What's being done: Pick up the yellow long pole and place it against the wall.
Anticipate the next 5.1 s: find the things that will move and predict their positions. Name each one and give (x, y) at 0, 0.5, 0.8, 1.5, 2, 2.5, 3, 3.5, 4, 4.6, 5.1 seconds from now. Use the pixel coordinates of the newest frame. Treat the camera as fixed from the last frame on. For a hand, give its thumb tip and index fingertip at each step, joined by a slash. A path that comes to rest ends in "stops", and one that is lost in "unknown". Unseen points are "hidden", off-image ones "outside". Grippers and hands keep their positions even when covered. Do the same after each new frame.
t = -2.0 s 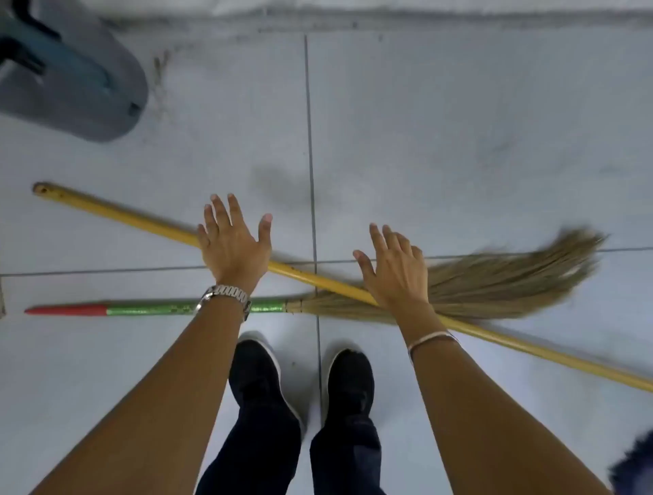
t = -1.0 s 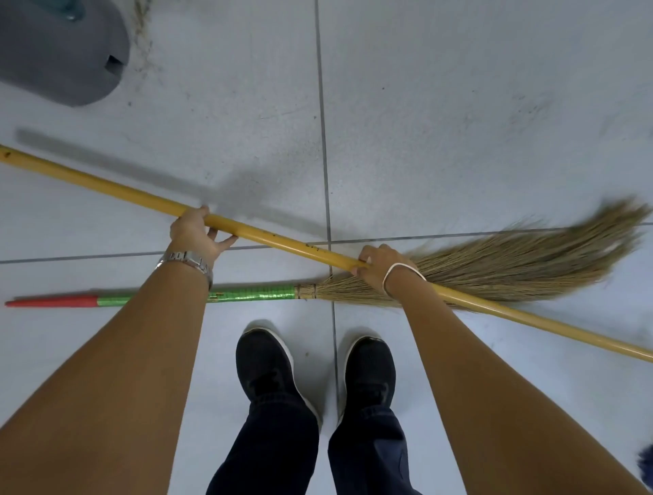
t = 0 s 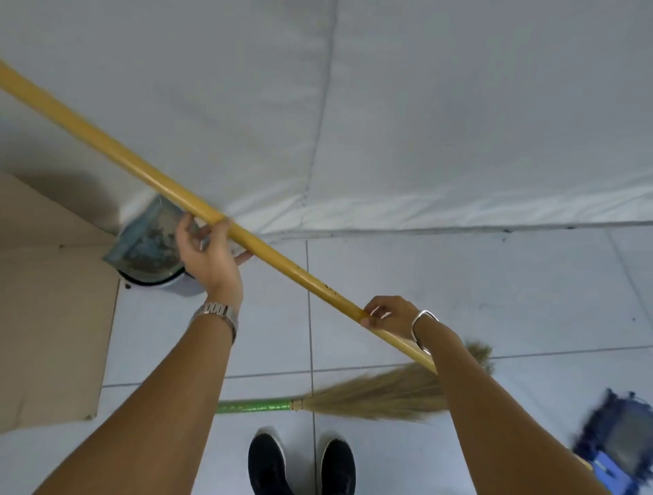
yellow-handled blue mop: (337, 300) outside hidden hidden hidden hidden hidden hidden hidden hidden hidden
right hand: (359, 323)/(360, 319) (581, 216)/(562, 204) unknown

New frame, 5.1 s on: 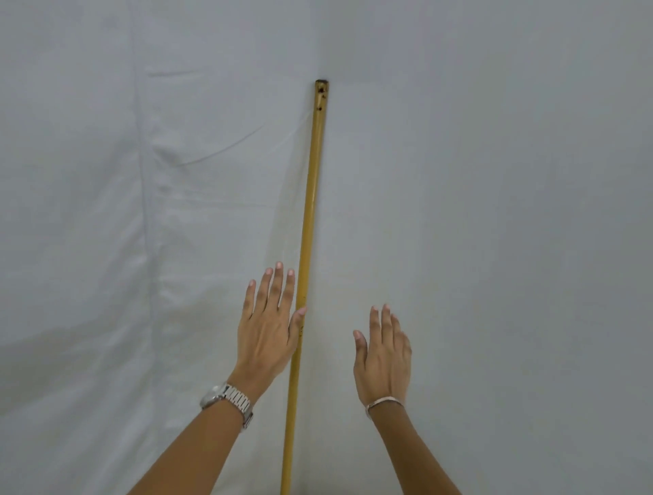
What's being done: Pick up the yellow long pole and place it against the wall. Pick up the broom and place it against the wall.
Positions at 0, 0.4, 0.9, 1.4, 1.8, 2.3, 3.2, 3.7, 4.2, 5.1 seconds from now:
left hand: (302, 305)/(286, 271) (368, 325)/(337, 275) (622, 430)/(553, 340) outside outside outside outside outside outside outside
right hand: (359, 331)/(376, 309) (469, 352)/(488, 319) outside unknown

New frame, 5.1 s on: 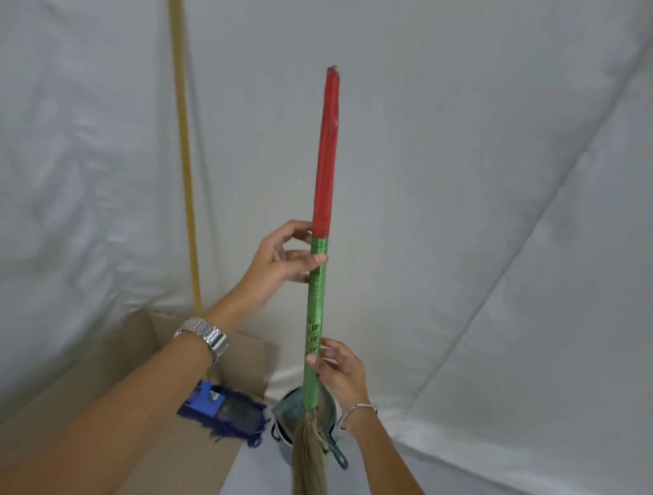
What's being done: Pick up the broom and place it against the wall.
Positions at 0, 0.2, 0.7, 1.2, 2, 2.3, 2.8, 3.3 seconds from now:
grass broom with red and green handle: (310, 410) (250, 379) (4, 316) outside (74, 273) (95, 282) (112, 286) (112, 284)
left hand: (324, 259)/(325, 232) (255, 187)/(252, 153) (26, 94)/(13, 54) (16, 131)/(8, 105) (84, 192)/(80, 179) (106, 218)/(105, 207) (112, 230)/(113, 219) (101, 236)/(99, 220)
right hand: (306, 363)/(312, 346) (257, 322)/(261, 306) (80, 259)/(96, 245) (49, 253)/(57, 237) (95, 261)/(100, 254) (112, 274)/(112, 266) (122, 277)/(129, 273) (128, 280)/(131, 273)

